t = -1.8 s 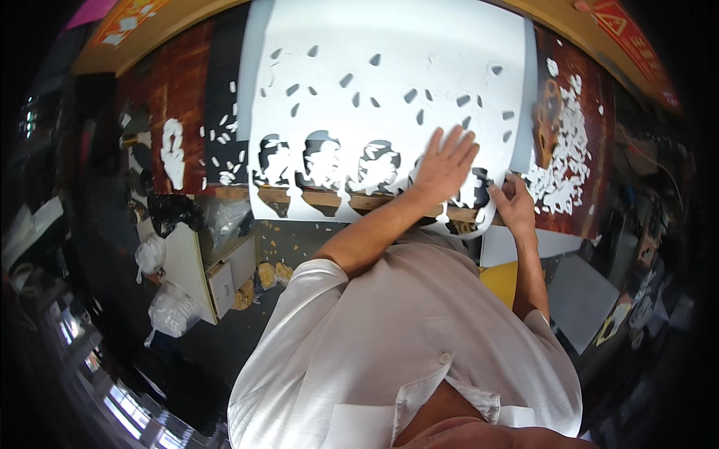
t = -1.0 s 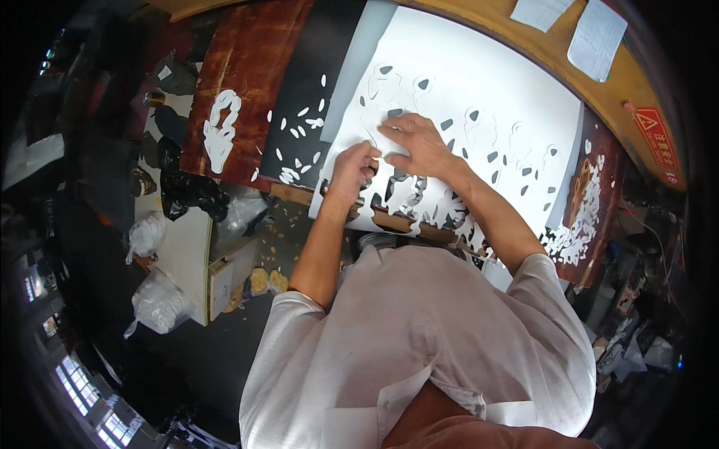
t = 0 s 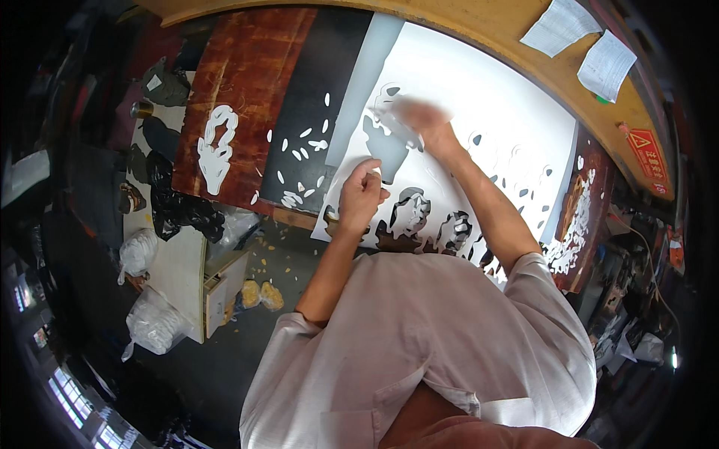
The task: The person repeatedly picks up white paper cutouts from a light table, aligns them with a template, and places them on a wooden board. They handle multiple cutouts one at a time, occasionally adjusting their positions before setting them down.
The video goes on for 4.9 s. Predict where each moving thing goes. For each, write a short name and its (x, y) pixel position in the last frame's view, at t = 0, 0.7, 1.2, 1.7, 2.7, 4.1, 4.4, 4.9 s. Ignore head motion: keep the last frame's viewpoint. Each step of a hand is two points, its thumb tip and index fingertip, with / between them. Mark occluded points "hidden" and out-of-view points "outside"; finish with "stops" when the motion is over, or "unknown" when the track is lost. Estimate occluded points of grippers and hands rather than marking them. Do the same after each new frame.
white perforated cutout: (391, 119) (386, 133) (383, 137) (385, 118) (378, 120) stops
left hand: (378, 173)/(378, 168) (377, 162)/(366, 170) (365, 98)/(377, 91) (372, 104)/(376, 94) (418, 119)/(427, 114) (375, 129)/(366, 131) (424, 172)/(405, 166) (399, 135)/(386, 145)
right hand: (406, 118)/(400, 117) (413, 91)/(406, 89) (384, 113)/(381, 105) (373, 160)/(376, 159) (429, 213)/(428, 209) (439, 164)/(432, 160) (438, 163)/(430, 156) (431, 177)/(426, 174)

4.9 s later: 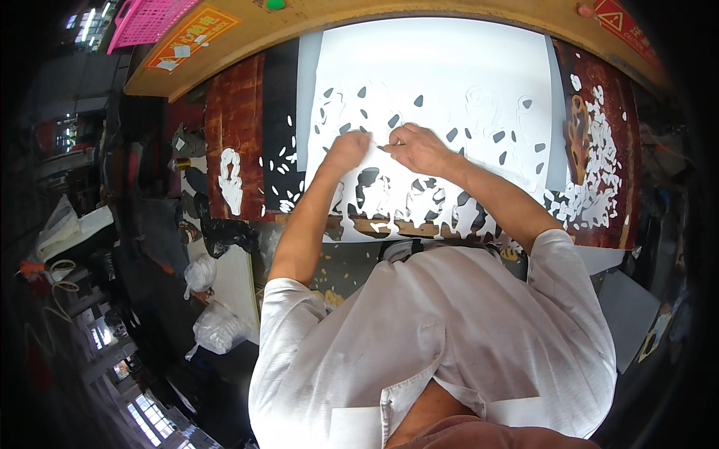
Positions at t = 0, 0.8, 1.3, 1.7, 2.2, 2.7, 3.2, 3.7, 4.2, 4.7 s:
left hand: (358, 127)/(356, 139) (439, 161)/(429, 141) (420, 132)/(416, 127) (417, 209)/(415, 207) (434, 171)/(435, 159) (433, 166)/(431, 163) (436, 167)/(435, 160) (421, 155)/(422, 162) (343, 139)/(343, 156) (468, 126)/(464, 107)
right hand: (396, 153)/(392, 152) (459, 156)/(454, 149) (456, 150)/(451, 147) (435, 120)/(426, 113) (451, 139)/(445, 130) (451, 138)/(446, 131) (451, 137)/(446, 130) (437, 151)/(434, 143) (440, 146)/(434, 142) (479, 150)/(481, 145)

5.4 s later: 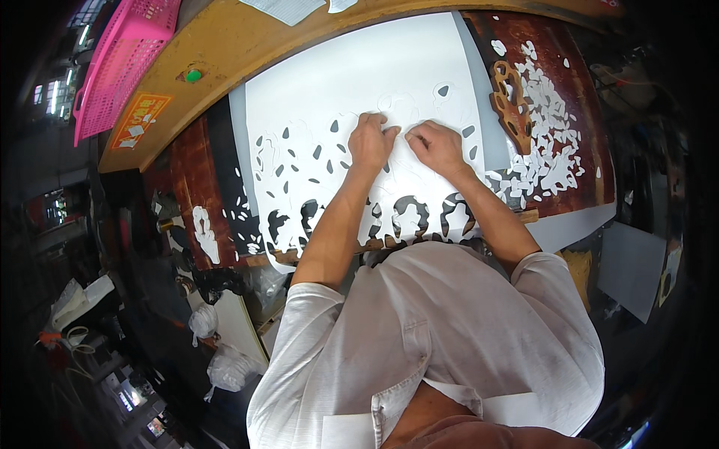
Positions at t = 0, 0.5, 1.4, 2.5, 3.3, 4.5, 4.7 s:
left hand: (395, 129)/(383, 121) (388, 129)/(377, 119) (406, 117)/(405, 108) (397, 123)/(401, 129) (382, 127)/(381, 120) (406, 171)/(401, 158) (409, 174)/(404, 160)
right hand: (411, 138)/(413, 137) (411, 135)/(414, 135) (425, 104)/(429, 108) (398, 135)/(407, 137) (447, 190)/(447, 187) (416, 169)/(419, 165) (420, 171)/(421, 167)

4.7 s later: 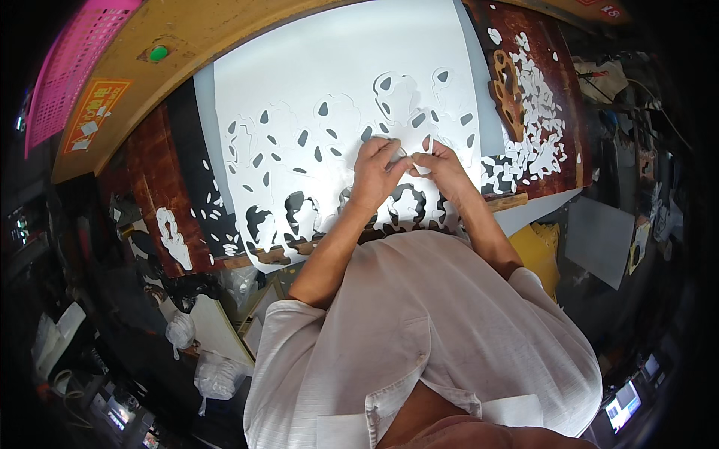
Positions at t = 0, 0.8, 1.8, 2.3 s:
left hand: (404, 159)/(398, 145) (257, 90)/(269, 96) (437, 110)/(431, 106) (426, 181)/(432, 167)
right hand: (414, 155)/(415, 151) (402, 151)/(401, 154) (457, 127)/(455, 119) (478, 156)/(476, 154)

